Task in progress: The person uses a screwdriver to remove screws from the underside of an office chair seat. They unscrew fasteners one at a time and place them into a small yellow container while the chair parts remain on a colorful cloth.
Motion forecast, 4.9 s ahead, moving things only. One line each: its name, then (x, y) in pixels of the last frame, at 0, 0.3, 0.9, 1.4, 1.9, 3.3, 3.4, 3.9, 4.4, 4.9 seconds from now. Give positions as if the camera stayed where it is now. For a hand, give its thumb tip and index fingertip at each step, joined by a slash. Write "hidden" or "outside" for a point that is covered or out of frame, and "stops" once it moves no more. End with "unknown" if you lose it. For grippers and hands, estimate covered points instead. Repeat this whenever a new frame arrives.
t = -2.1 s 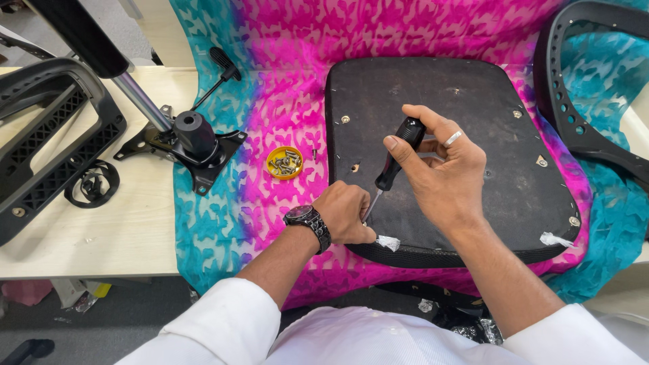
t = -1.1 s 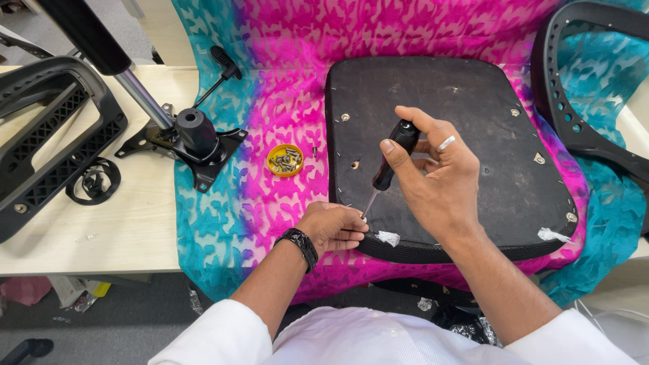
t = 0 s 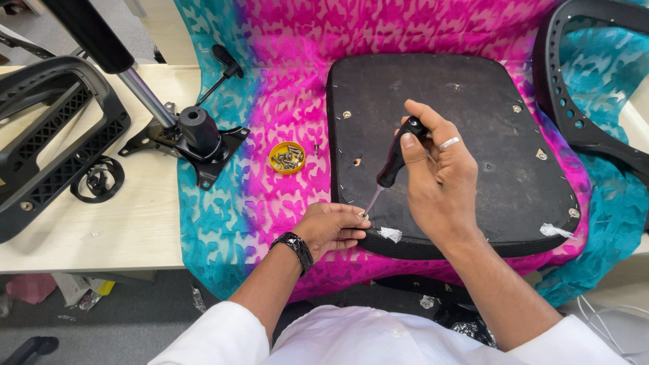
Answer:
black-handled screwdriver: (391, 166) (389, 171) (390, 168) (387, 168) (384, 165) (378, 162) (378, 161) (383, 162) (386, 164) (387, 164)
right hand: (403, 134)/(406, 105) (390, 142)/(400, 113) (405, 136)/(404, 111) (386, 145)/(399, 113) (390, 139)/(398, 111) (380, 137)/(380, 105) (383, 138)/(382, 106) (390, 133)/(390, 106) (388, 130)/(392, 108) (392, 135)/(398, 110)

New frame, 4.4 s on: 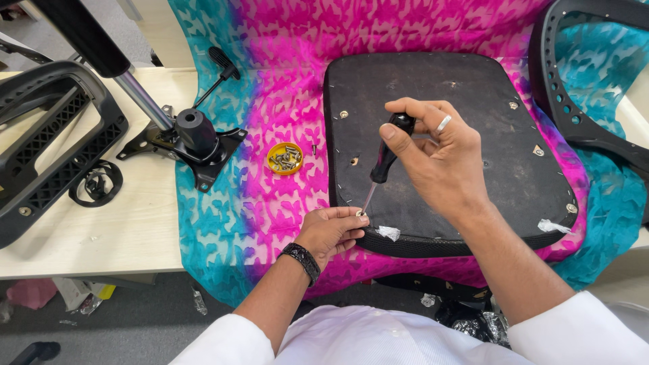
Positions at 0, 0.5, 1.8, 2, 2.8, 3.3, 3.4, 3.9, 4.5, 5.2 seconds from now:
right hand: (384, 130)/(388, 108) (389, 135)/(395, 110) (393, 129)/(398, 103) (395, 127)/(399, 99) (392, 133)/(399, 105) (385, 138)/(391, 111) (388, 135)/(393, 106) (396, 134)/(393, 108) (392, 136)/(393, 109) (384, 145)/(390, 110)

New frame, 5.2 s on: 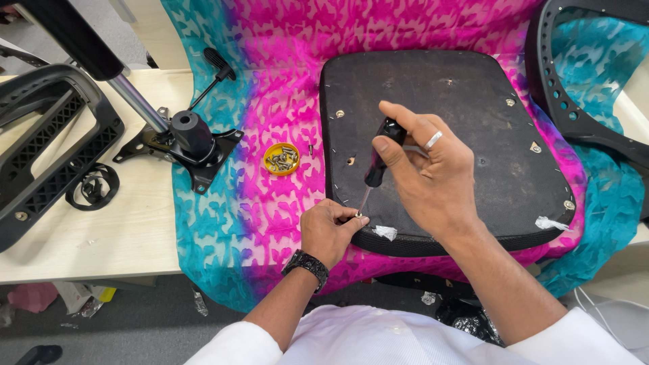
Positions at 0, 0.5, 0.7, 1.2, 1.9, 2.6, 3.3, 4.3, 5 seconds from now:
black-handled screwdriver: (378, 166) (380, 163) (377, 168) (380, 163) (372, 167) (369, 161) (357, 164) (358, 159) (361, 160)
right hand: (378, 144)/(384, 108) (386, 139)/(392, 100) (372, 149)/(381, 108) (379, 140)/(389, 104) (364, 148)/(370, 113) (370, 137)/(375, 101) (352, 144)/(363, 115) (357, 139)/(368, 106) (364, 138)/(380, 98)

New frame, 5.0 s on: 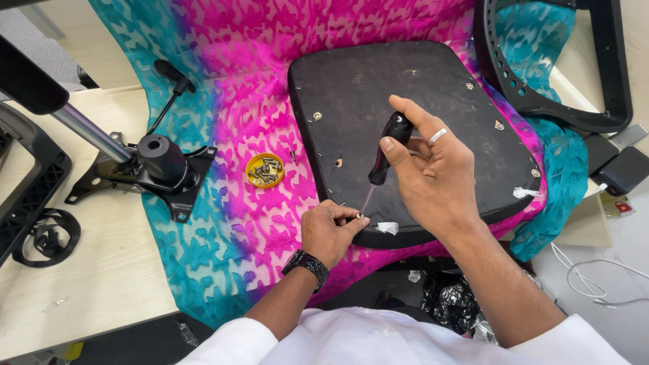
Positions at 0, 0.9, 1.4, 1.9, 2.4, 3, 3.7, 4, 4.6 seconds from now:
right hand: (383, 142)/(393, 101) (392, 140)/(397, 104) (387, 140)/(395, 107) (381, 138)/(391, 105) (378, 148)/(399, 110) (386, 134)/(390, 100) (393, 137)/(406, 100) (388, 147)/(404, 111) (390, 145)/(406, 111)

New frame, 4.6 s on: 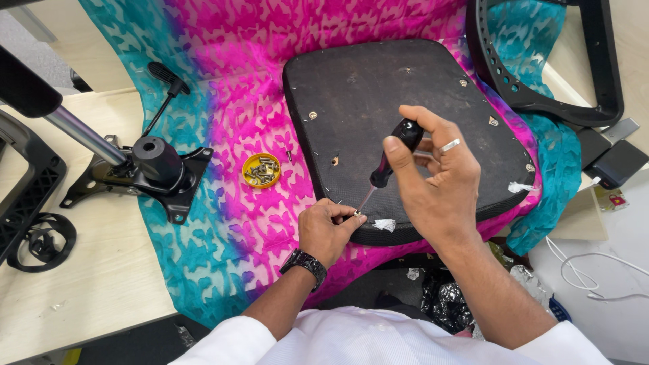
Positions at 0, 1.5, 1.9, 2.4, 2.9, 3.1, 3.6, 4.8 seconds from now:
right hand: (389, 142)/(403, 108) (389, 141)/(392, 107) (391, 137)/(399, 101) (386, 144)/(393, 106) (389, 139)/(393, 109) (391, 144)/(398, 113) (379, 155)/(387, 117) (391, 150)/(401, 111)

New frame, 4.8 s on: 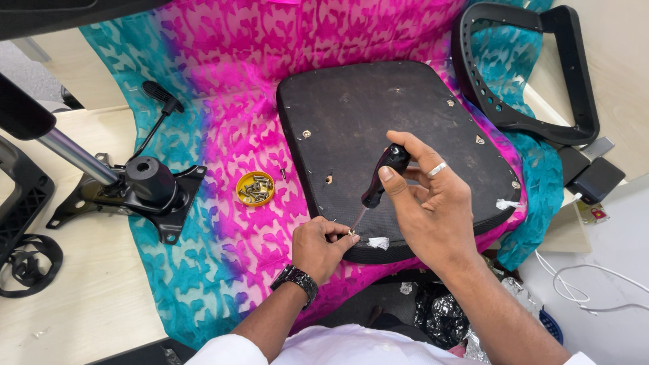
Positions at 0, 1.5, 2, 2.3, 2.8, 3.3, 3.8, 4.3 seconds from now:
black-handled screwdriver: (376, 188) (372, 190) (371, 187) (373, 185) (417, 168) (416, 213) (399, 214) (398, 215)
right hand: (382, 173)/(392, 135) (366, 173)/(380, 137) (367, 169)/(382, 132) (376, 164)/(387, 129) (446, 135)/(472, 109) (399, 177)/(408, 158) (382, 202)/(393, 166) (378, 198)/(393, 164)

